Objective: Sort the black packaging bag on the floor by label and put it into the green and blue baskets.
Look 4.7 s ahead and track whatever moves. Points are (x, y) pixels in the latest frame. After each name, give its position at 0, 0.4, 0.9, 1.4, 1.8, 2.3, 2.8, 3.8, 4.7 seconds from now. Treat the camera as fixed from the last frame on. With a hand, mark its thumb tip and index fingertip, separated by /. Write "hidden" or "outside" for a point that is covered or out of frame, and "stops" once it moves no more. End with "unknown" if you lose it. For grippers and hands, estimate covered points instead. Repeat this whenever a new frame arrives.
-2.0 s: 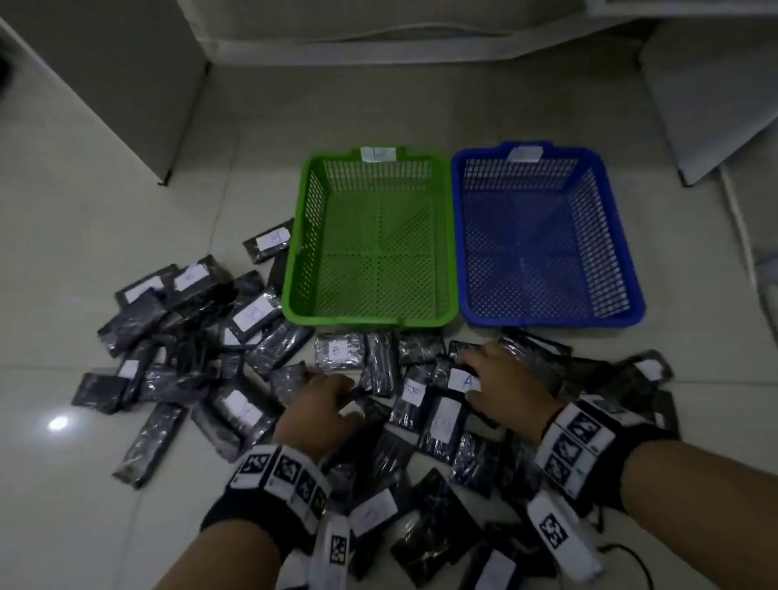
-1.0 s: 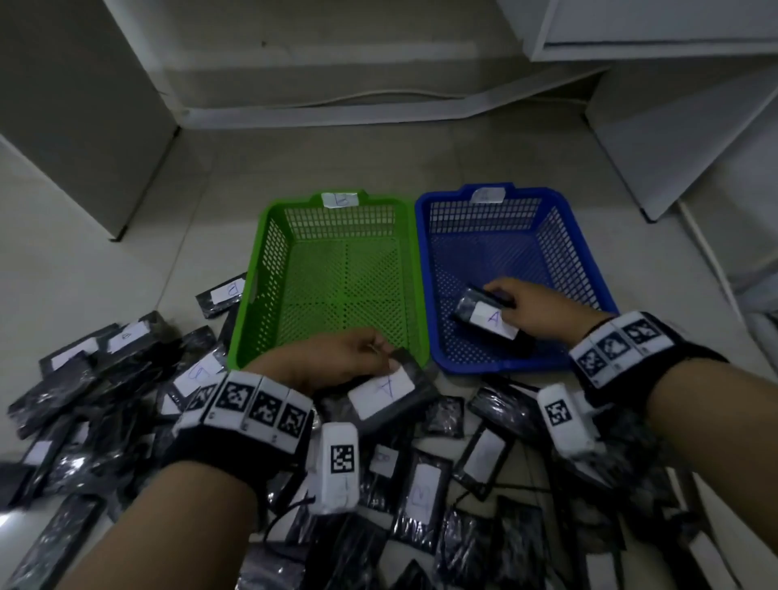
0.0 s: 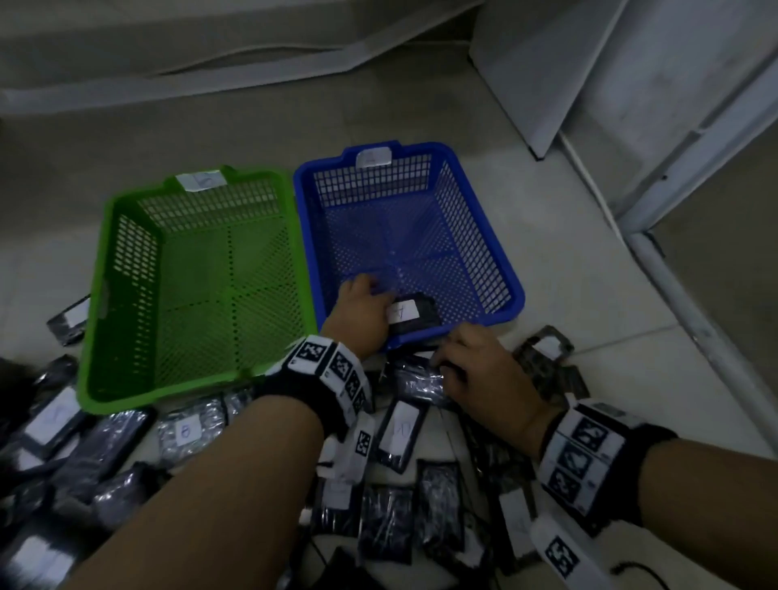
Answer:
wide black bag labeled A: (407, 313) (391, 313) stops
long black bag labeled B: (419, 381) (414, 382) (439, 352) (320, 302) (245, 355) (192, 378) stops
small black bag with white label: (400, 429) (400, 429) (410, 418) (268, 351) (175, 337) (188, 362) stops
shiny black bag labeled B: (191, 429) (191, 429) (191, 429) (191, 429) (191, 429) (191, 429) (222, 408) (244, 324) (244, 324)
shiny black bag labeled B: (246, 430) (246, 430) (246, 430) (246, 430) (246, 430) (246, 430) (184, 436) (138, 331) (178, 342)
small glossy black bag labeled B: hidden hidden hidden hidden hidden hidden (193, 481) (193, 481) (222, 463)
left hand: (385, 309)/(392, 297) (383, 396)/(388, 387) (411, 442)/(397, 406) (249, 349)/(262, 342) (132, 345)/(143, 324) (126, 371)/(140, 351) (160, 460)/(163, 430) (141, 369)/(132, 332) (220, 433)/(209, 423)
right hand: (446, 366)/(440, 366) (449, 407)/(430, 382) (467, 343)/(450, 334) (354, 291)/(332, 273) (282, 324)/(271, 324) (243, 454)/(216, 444) (221, 404)/(199, 389) (252, 317)/(254, 303) (311, 446)/(276, 436)

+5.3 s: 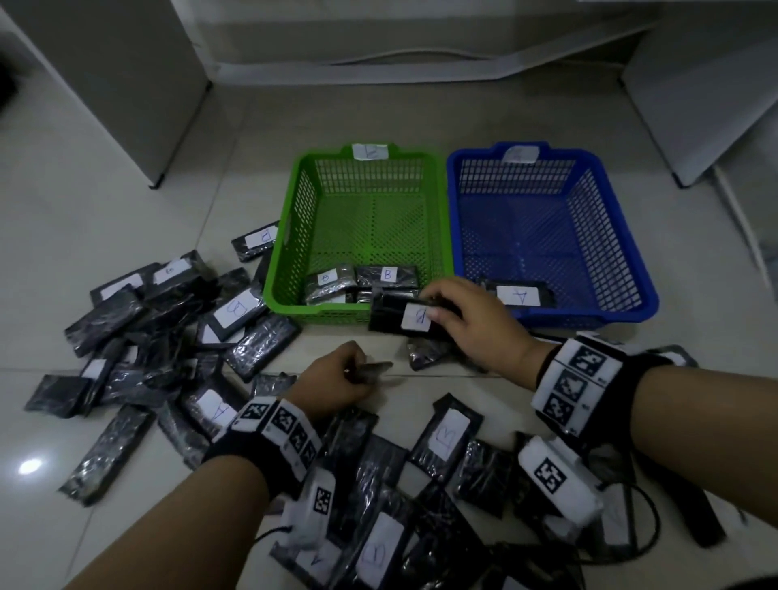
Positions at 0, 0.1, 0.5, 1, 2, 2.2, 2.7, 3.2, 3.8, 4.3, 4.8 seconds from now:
black bag labeled B: (411, 316) (405, 281) (380, 285) (391, 298) stops
small glossy black bag labeled B: (371, 369) (366, 361) (314, 260) (349, 280) (348, 294) stops
black bag with large B label: (446, 435) (446, 435) (446, 435) (446, 435) (506, 351) (501, 321) (454, 273) (392, 243) (386, 250) stops
small black bag labeled B: (430, 353) (430, 353) (430, 353) (430, 353) (445, 351) (454, 359) (404, 312) (324, 246) (338, 242) stops
small square shiny bag labeled B: (483, 355) (483, 355) (483, 355) (483, 355) (483, 355) (483, 355) (483, 355) (483, 355) (483, 355) (483, 378) (510, 350)
left hand: (372, 387)/(360, 372) (367, 371)/(351, 355) (318, 286)/(304, 254) (350, 301)/(351, 265) (438, 368)/(435, 335) (450, 373)/(446, 355) (393, 313)/(406, 299) (305, 244)/(304, 226) (328, 266)/(334, 247) (433, 303)/(440, 293) (485, 477)/(483, 435)
right hand: (428, 305)/(421, 295) (426, 274)/(421, 263) (404, 269)/(395, 268) (422, 309)/(407, 309) (523, 338)/(519, 330) (530, 309)/(523, 297) (476, 265)/(478, 256) (411, 231)/(410, 227) (413, 249)/(397, 243) (494, 382)/(476, 369) (521, 350)/(511, 345)

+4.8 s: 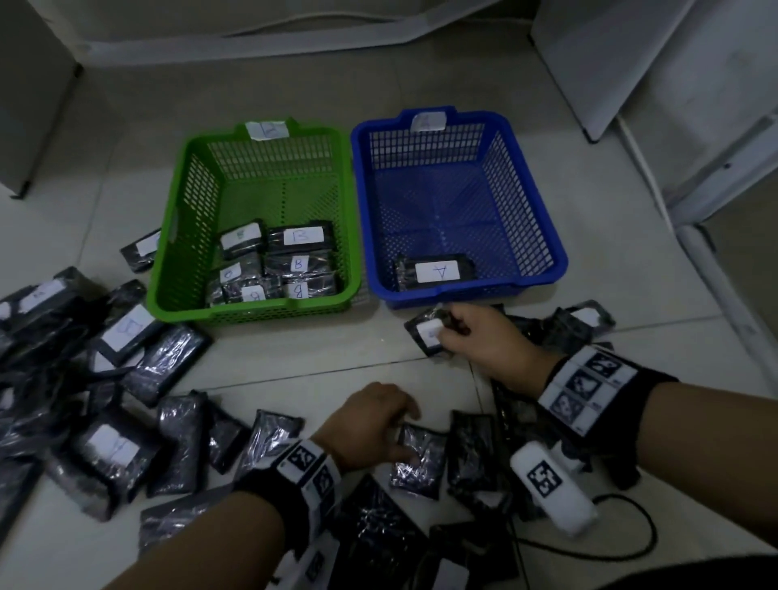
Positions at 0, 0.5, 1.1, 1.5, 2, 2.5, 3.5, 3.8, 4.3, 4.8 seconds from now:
small square shiny bag labeled B: (429, 330) (436, 263) (322, 235) (321, 267) (307, 266) stops
small glossy black bag: (418, 460) (380, 335) (256, 238) (271, 248) stops
black bag labeled A: (463, 327) (463, 327) (463, 327) (463, 327) (463, 327) (477, 328) (416, 307) (405, 248) (425, 211) (421, 193)
glossy black bag labeled A: hidden hidden hidden hidden hidden (531, 366) (524, 256) (537, 247) (510, 217) (465, 235)
left hand: (415, 463)/(413, 420) (371, 345)/(377, 325) (273, 267)/(254, 238) (263, 274)/(264, 246) (360, 276)/(369, 260) (455, 364)/(452, 313) (386, 298)/(397, 276) (384, 249)/(367, 225) (407, 226)/(402, 195) (398, 224)/(400, 185)
right hand: (437, 329)/(427, 325) (443, 260)/(440, 241) (327, 226)/(319, 208) (331, 245)/(320, 245) (479, 298)/(461, 281) (515, 404)/(513, 347) (514, 246)/(498, 240) (517, 213)/(522, 238) (517, 215)/(530, 199) (494, 228)/(472, 220)

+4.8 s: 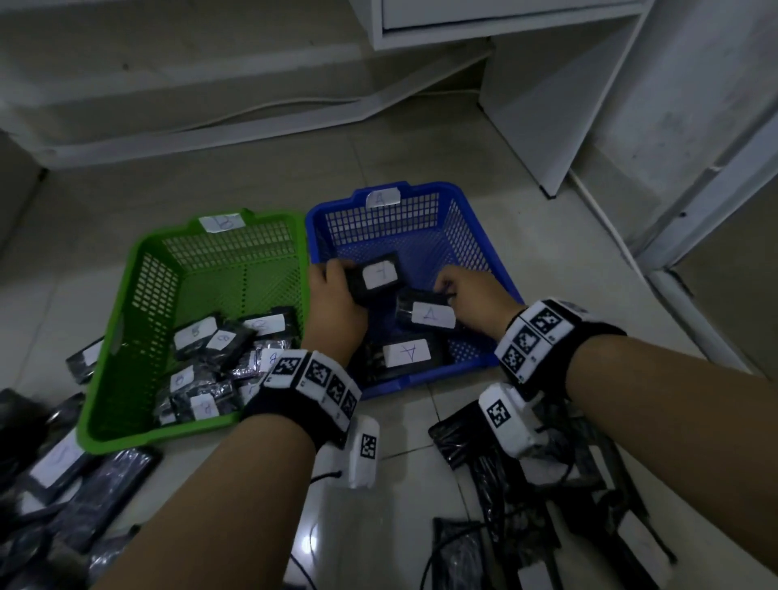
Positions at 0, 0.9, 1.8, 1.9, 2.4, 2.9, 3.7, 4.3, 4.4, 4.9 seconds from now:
black bag labeled A: (376, 276) (395, 297) stops
black bag labeled A: (459, 432) (459, 432) (479, 418) (472, 392) (378, 301) (394, 314) (396, 322) stops
shiny black bag with white label: hidden hidden (544, 413) (548, 405) (458, 346) (398, 355) stops
long black bag labeled B: hidden hidden hidden hidden hidden hidden (582, 442) (534, 403) (510, 401) (376, 372)
wide glossy black bag labeled A: (501, 487) (501, 487) (501, 487) (501, 487) (501, 487) (501, 487) (512, 504) (482, 450) (464, 453) (369, 475)
left hand: (355, 309)/(353, 270) (455, 402)/(464, 391) (434, 415)/(450, 401) (425, 388)/(445, 377) (337, 307)/(348, 288) (349, 310)/(370, 308) (487, 483)/(511, 469) (475, 469)/(485, 450) (451, 456)/(453, 440) (342, 465)/(341, 461)
right hand: (458, 302)/(435, 294) (526, 436)/(508, 426) (540, 429)/(526, 396) (557, 413)/(555, 380) (481, 329)/(477, 318) (436, 338)/(434, 325) (574, 517)/(551, 455) (545, 433)/(548, 400) (529, 420)/(526, 389) (404, 370)/(384, 345)

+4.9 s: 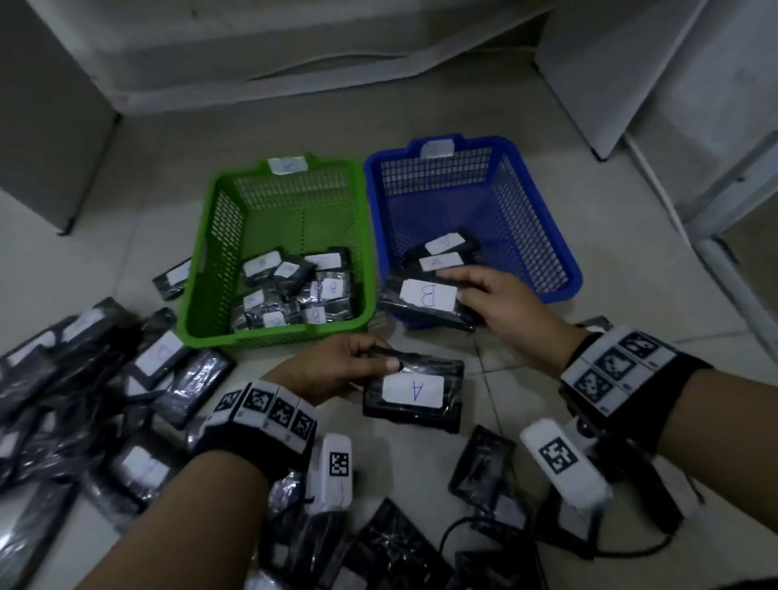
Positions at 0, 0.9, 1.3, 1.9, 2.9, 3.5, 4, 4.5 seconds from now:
long black bag labeled B: (428, 298) (345, 307) (311, 311) stops
wide glossy black bag labeled A: (413, 389) (384, 261) (464, 287) (446, 284) stops
small black bag labeled A: (618, 332) (618, 332) (618, 332) (602, 336) (445, 259) (430, 254) stops
large black bag labeled A: (605, 415) (605, 415) (605, 415) (616, 406) (562, 266) (463, 204) (418, 215) (428, 207)
left hand: (399, 367)/(397, 366) (361, 254)/(352, 247) (437, 277)/(435, 259) (559, 351)/(568, 323) (430, 264)/(426, 247) (419, 291)/(416, 266) (425, 298)/(421, 267) (418, 297)/(422, 272)
right hand: (456, 296)/(438, 274) (491, 284)/(480, 280) (607, 330)/(590, 321) (620, 421)/(653, 396) (584, 257)/(576, 255) (475, 204)/(479, 187) (436, 224)/(438, 223) (463, 233)/(455, 232)

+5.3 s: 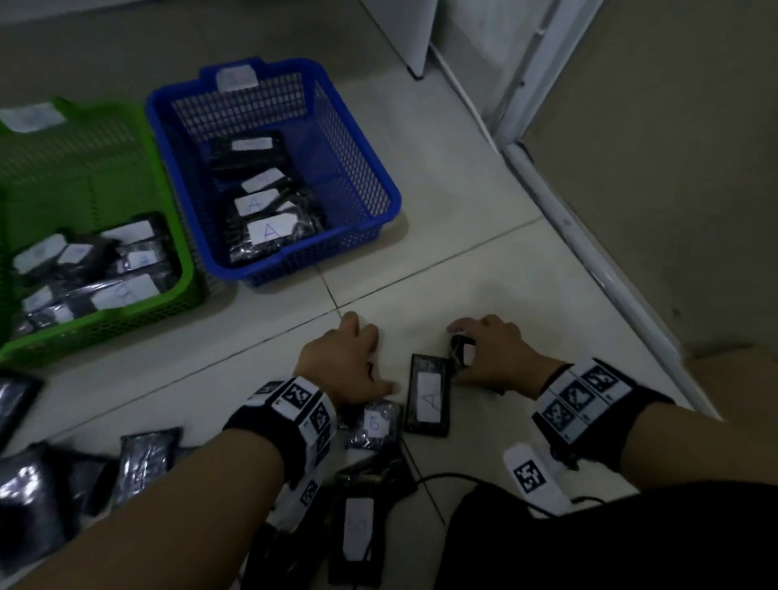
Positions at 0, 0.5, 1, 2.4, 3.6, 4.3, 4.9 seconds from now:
glossy black bag labeled A: (337, 372) (330, 359) (220, 327) (235, 183) (252, 191) hidden hidden
black bag with red-lettered label: (464, 350) (396, 305) (274, 272) (78, 247) (78, 247) hidden hidden
small square shiny bag labeled B: (374, 425) (374, 425) (374, 425) hidden (362, 415) (42, 290) (81, 272)
flat black bag labeled A: (428, 394) (428, 394) (428, 394) (428, 394) (422, 393) (119, 247) (143, 219)
left hand: (390, 388)/(369, 350) (334, 346)/(334, 326) (184, 306)/(186, 291) (220, 193)/(200, 161) (359, 422)/(358, 396) (7, 279)/outside (42, 273)/(28, 253)
right hand: (456, 379)/(452, 337) (376, 337)/(390, 294) (245, 288)/(247, 246) (332, 234)/(338, 235) (406, 393)/(403, 359) (130, 240)/(105, 215) (164, 199)/(146, 181)

